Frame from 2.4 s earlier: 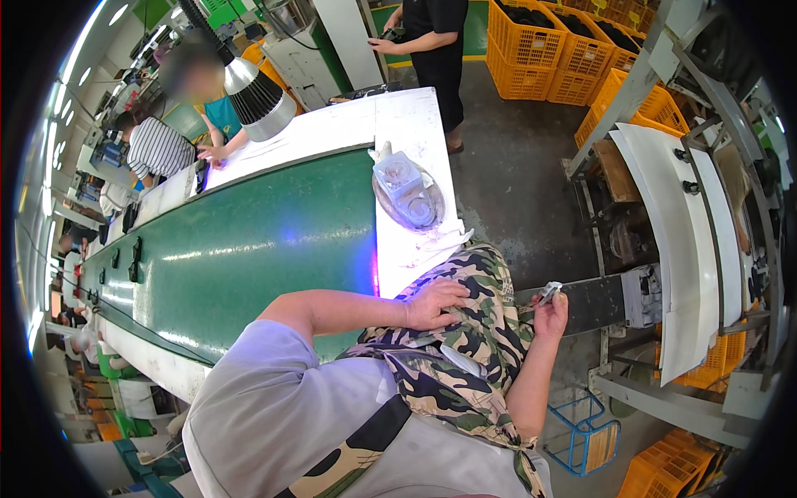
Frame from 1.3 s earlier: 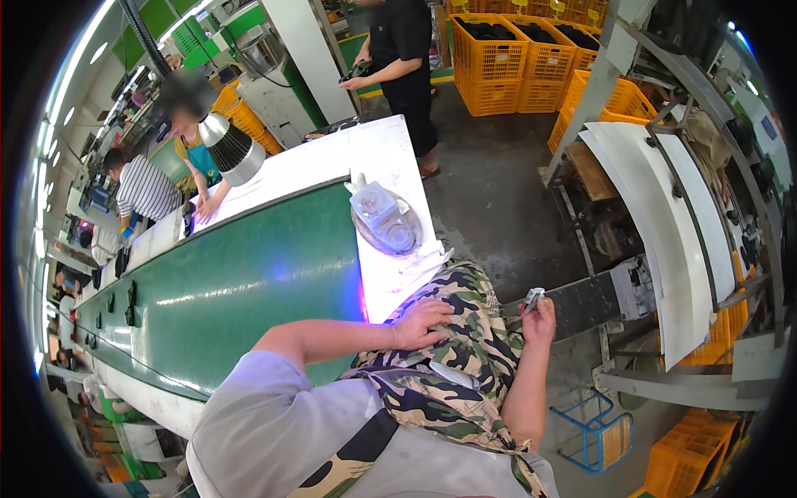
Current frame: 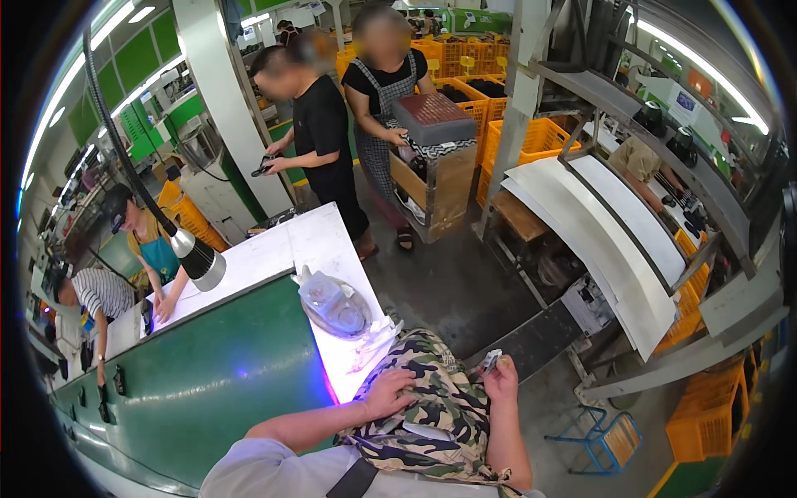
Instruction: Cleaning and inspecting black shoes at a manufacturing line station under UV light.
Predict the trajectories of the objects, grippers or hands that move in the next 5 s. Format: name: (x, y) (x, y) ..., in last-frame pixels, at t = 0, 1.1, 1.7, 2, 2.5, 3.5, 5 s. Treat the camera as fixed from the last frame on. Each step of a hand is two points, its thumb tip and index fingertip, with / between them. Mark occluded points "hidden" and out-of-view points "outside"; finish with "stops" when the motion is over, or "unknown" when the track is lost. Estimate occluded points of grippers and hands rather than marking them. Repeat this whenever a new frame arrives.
small brush with white cloth: (491, 360) (458, 376) (442, 374) (447, 375) (493, 381) (490, 363) (496, 356)
left hand: (413, 398)/(414, 384) (407, 373)/(409, 360) (424, 368)/(429, 354) (428, 371)/(441, 353) (447, 354)/(439, 341) (447, 356)/(438, 340) (406, 408)/(418, 388)
right hand: (500, 361)/(500, 360) (471, 379)/(470, 374) (449, 382)/(452, 375) (455, 382)/(460, 375) (494, 390)/(499, 384) (498, 364)/(498, 365) (506, 355)/(504, 353)

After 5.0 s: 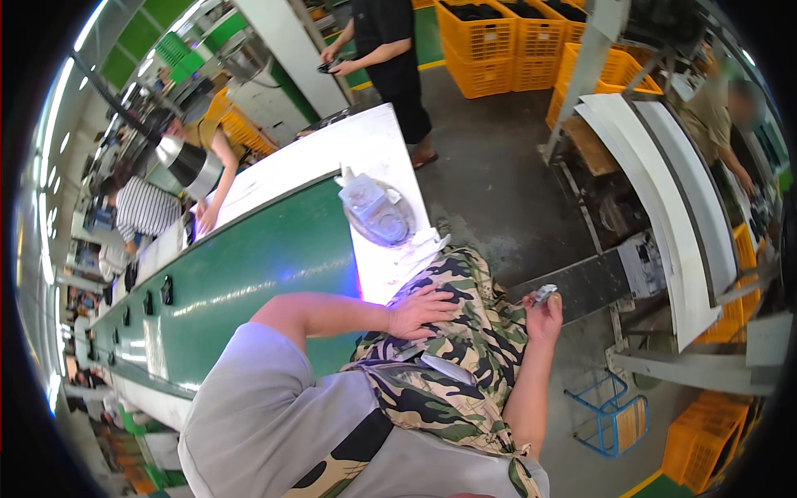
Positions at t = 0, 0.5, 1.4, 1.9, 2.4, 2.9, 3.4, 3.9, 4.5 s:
black and olive shoe: (330, 66) (330, 66) (330, 66) (330, 66) (330, 66) (330, 66) (330, 66) (464, 145) (396, 155)
left hand: (435, 334)/(453, 315) (435, 335)/(453, 317) (434, 334)/(453, 317) (440, 295)/(452, 269) (430, 141)/(441, 120) (447, 200)/(460, 173) (436, 136)/(441, 109) (437, 147)/(448, 128) (390, 188)/(387, 163)

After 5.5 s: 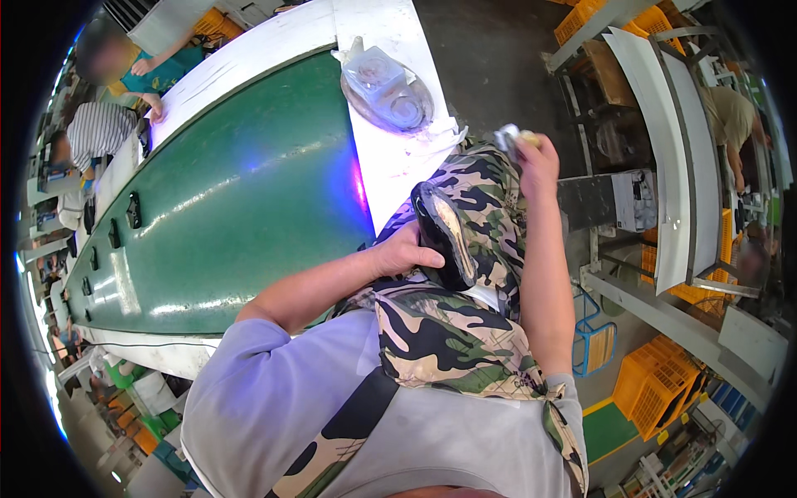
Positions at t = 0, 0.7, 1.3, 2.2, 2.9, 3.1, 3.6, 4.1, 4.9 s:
black and olive shoe: (443, 237) (412, 225) (404, 222) (279, 173) (221, 240) (230, 240) (241, 223) (256, 197) (294, 192)
small brush with white cloth: (514, 139) (412, 108) (408, 109) (411, 87) (334, 64) (344, 65) (352, 80) (363, 94) (388, 96)
left hand: (438, 264)/(458, 229) (419, 244)/(426, 224) (415, 242)/(419, 224) (328, 144)/(320, 112) (298, 158)/(278, 135) (307, 156)/(288, 132) (314, 145)/(300, 118) (309, 131)/(305, 101) (321, 127)/(323, 96)
right hand: (514, 138)/(519, 136) (415, 111)/(417, 107) (417, 113)/(416, 112) (417, 87)/(430, 82) (336, 61)/(355, 48) (347, 62)/(365, 51) (354, 82)/(372, 72) (367, 95)/(382, 84) (388, 100)/(406, 90)

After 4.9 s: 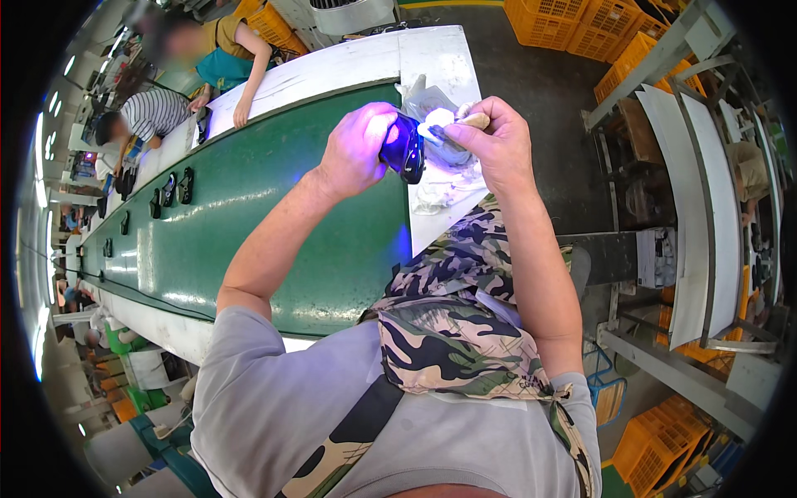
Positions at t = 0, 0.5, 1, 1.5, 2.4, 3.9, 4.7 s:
black and olive shoe: (401, 147) (413, 145) (404, 173) (405, 167) (409, 170) (416, 178) (721, 133)
small brush with white cloth: (448, 124) (461, 119) (461, 123) (449, 137) (451, 168) (495, 166) (580, 217)
left hand: (387, 143)/(396, 115) (395, 165)/(397, 146) (402, 198)/(391, 175) (409, 176)/(404, 165) (411, 158)/(420, 161) (401, 152)/(432, 161) (721, 135)/(716, 120)
right hand: (448, 127)/(462, 122) (462, 122)/(476, 119) (461, 126)/(475, 122) (448, 141)/(463, 137) (453, 175)/(468, 167) (491, 175)/(509, 171) (579, 217)/(581, 222)

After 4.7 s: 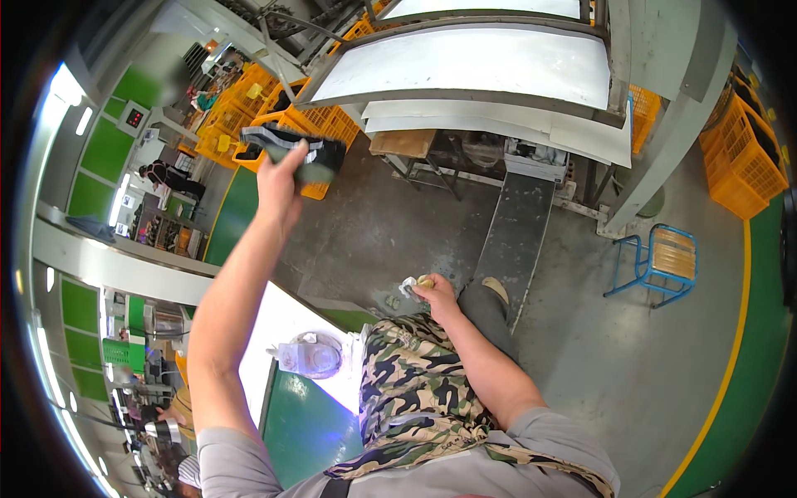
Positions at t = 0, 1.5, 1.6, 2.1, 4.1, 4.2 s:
black and olive shoe: (294, 152) (368, 55) stops
small brush with white cloth: (415, 285) (427, 281) (430, 280) (450, 278) (444, 281) (445, 282)
left hand: (303, 144)/(298, 140) (402, 403)/(396, 386) (404, 401)/(398, 383) (411, 400)/(409, 382) stops
right hand: (414, 287)/(422, 283) (431, 276)/(435, 273) (435, 277)/(438, 274) (454, 273)/(455, 272) stops

